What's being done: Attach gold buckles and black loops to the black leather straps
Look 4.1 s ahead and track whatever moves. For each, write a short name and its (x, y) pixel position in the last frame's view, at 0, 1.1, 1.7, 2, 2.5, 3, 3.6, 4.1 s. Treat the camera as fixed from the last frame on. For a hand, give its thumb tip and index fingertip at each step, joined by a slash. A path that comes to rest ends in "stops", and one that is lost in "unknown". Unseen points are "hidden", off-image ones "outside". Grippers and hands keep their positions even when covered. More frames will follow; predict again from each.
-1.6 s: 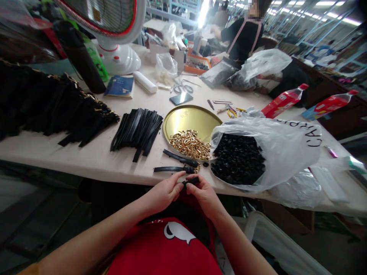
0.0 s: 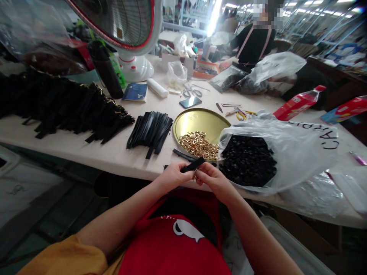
black leather strap: (193, 165) (197, 176) (196, 178) (196, 179) (198, 179) (196, 181) (197, 185) (196, 186)
gold buckle: (196, 176) (191, 177) (189, 182) (191, 183) (190, 182) (188, 184) (191, 190) (187, 188)
left hand: (195, 173)/(193, 177) (193, 182)/(193, 183) (191, 183)/(189, 187) (192, 186)/(189, 191) (192, 183)/(188, 191) (190, 182)/(186, 192) (189, 187)/(188, 196) (192, 191)/(189, 198)
right hand: (196, 174)/(193, 170) (192, 180)/(193, 177) (193, 179)/(193, 182) (195, 181)/(196, 186) (191, 184)/(193, 187) (190, 187)/(189, 187) (194, 184)/(194, 193) (193, 188)/(193, 193)

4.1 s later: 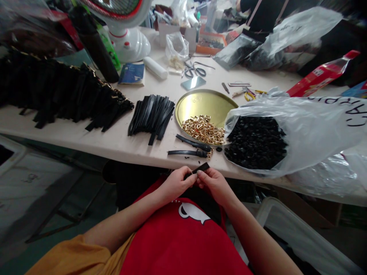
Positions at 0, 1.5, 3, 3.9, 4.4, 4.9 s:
black leather strap: (200, 170) (196, 155) (203, 153) (200, 159) (199, 159) (198, 163)
small black loop: hidden hidden (211, 153) (203, 158) (203, 157) (201, 161)
left hand: (197, 175)/(193, 181) (198, 157)/(198, 161) (200, 155)/(201, 160) (197, 161)/(197, 162) (197, 161)/(197, 165) (197, 165)/(198, 167)
right hand: (197, 172)/(198, 177) (215, 146)/(210, 151) (211, 154)/(211, 152) (207, 154)/(202, 154) (206, 158)/(204, 151) (204, 161)/(205, 158)

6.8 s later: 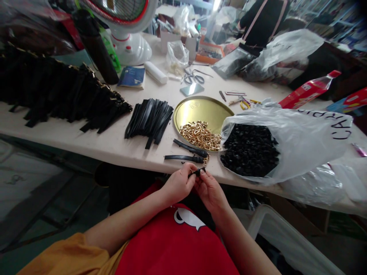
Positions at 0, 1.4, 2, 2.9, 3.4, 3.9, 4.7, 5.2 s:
black leather strap: (197, 172) (192, 181) (189, 189) (197, 156) hidden hidden hidden hidden
bunch of black straps with gold buckles: (189, 154) (189, 154) (189, 154) (196, 153) (179, 136) (107, 111) (107, 118) hidden
pile of plain black straps: (150, 120) (150, 120) (150, 120) (150, 120) (150, 120) (150, 120) (155, 122) (164, 124)
left hand: (194, 175)/(196, 170) (193, 187)/(191, 183) (190, 191)/(190, 190) (193, 161)/(196, 150) (171, 133)/(172, 134) (108, 107)/(93, 93) (151, 118)/(146, 113) (157, 118)/(153, 113)
right hand: (200, 171)/(200, 171) (198, 176)/(202, 180) (195, 188)/(195, 185) (205, 157)/(205, 152) (203, 164)/(206, 152) (198, 162)/(201, 155) unknown

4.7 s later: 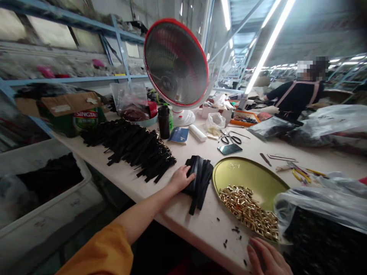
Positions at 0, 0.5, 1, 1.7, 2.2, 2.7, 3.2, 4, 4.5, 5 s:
pile of plain black straps: (198, 179) (207, 183) (204, 179) (211, 183) (208, 187) (208, 187) (207, 184) (209, 180) stops
black leather strap: hidden hidden hidden hidden hidden hidden (190, 184) (215, 197) (234, 221) (248, 260)
left hand: (196, 174)/(191, 167) (203, 177)/(197, 169) (205, 173)/(200, 164) (212, 178)/(206, 168) (198, 182)/(197, 173) (199, 184)/(195, 176) (196, 174)/(195, 175) (211, 190)/(209, 188) (229, 217)/(238, 238) (251, 270)/(247, 274)

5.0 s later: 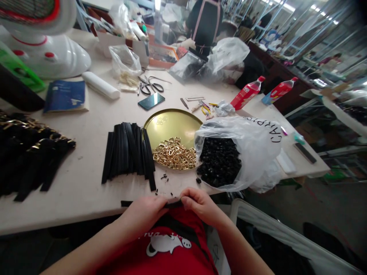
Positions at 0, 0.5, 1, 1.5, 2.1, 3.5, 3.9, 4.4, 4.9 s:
black leather strap: (166, 205) (160, 216) (158, 215) (158, 214) (167, 210) (162, 179) (157, 185) (161, 195) (166, 194)
gold buckle: hidden hidden hidden hidden hidden (182, 167) (165, 192) (166, 190) (166, 200)
small black loop: (198, 181) (199, 179) (182, 191) (179, 191) (171, 205) hidden hidden hidden hidden
left hand: (168, 210)/(168, 211) (173, 205)/(177, 209) (168, 209)/(172, 208) (167, 206)/(172, 207) (171, 210)/(171, 217) (163, 184)/(163, 188) (163, 192)/(160, 197) (163, 199)/(167, 200) (167, 201)/(163, 206)
right hand: (184, 198)/(184, 203) (199, 182)/(199, 180) (183, 195)/(183, 191) (181, 192)/(180, 187) (172, 211)/(170, 204) (180, 168)/(180, 162) (164, 199)/(164, 183) (167, 191)/(167, 184) (167, 194)/(169, 198)

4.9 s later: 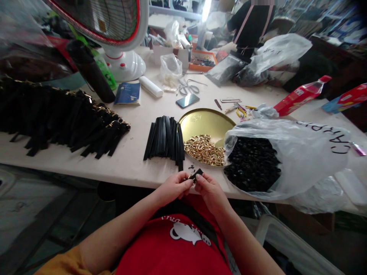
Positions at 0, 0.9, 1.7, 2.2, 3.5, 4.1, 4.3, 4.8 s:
small black loop: hidden hidden hidden hidden (219, 162) (201, 166) (198, 167) (197, 178)
left hand: (195, 181)/(190, 185) (197, 182)/(193, 188) (194, 184)/(192, 193) (200, 179)/(191, 182) (200, 180)/(199, 181) (195, 173)/(194, 178) (193, 172)/(193, 176) (195, 180)/(196, 184)
right hand: (196, 175)/(196, 181) (199, 176)/(198, 180) (196, 181)/(196, 185) (200, 176)/(197, 182) (223, 160)/(219, 155) (205, 165)/(203, 164) (201, 167)/(199, 165) (199, 181)/(199, 177)

